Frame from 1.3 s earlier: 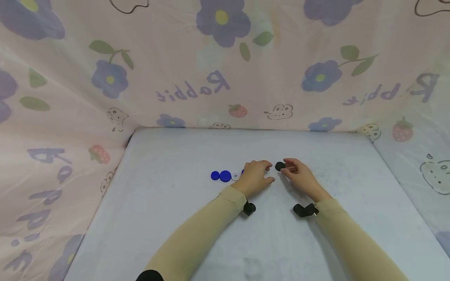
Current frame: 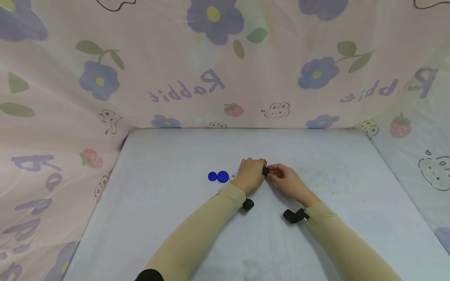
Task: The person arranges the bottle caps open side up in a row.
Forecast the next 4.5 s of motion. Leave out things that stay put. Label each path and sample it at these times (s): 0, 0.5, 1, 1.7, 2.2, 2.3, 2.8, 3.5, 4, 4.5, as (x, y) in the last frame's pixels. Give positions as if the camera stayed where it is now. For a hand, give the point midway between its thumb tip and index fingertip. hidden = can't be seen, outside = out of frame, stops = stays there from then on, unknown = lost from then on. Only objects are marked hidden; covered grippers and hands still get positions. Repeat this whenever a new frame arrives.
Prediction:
black bottle cap: (266, 171) (259, 166) (252, 168) (253, 167) (246, 167) (247, 167) (256, 167) (261, 169) stops
left hand: (267, 172) (263, 168) (255, 170) (254, 168) (247, 167) (248, 167) (257, 168) (265, 172) stops
right hand: (270, 172) (265, 169) (258, 170) (259, 169) (252, 167) (253, 167) (260, 168) (266, 172) stops

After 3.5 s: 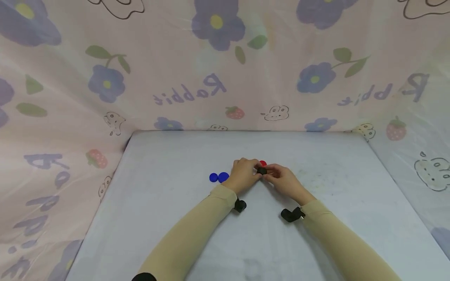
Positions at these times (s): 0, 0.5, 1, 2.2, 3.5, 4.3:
black bottle cap: (262, 170) (264, 172) (263, 171) (253, 173) hidden hidden
left hand: (265, 173) (266, 174) (265, 173) (221, 176) (262, 165) (266, 168)
right hand: (266, 173) (268, 174) (268, 174) (256, 171) (267, 164) (271, 167)

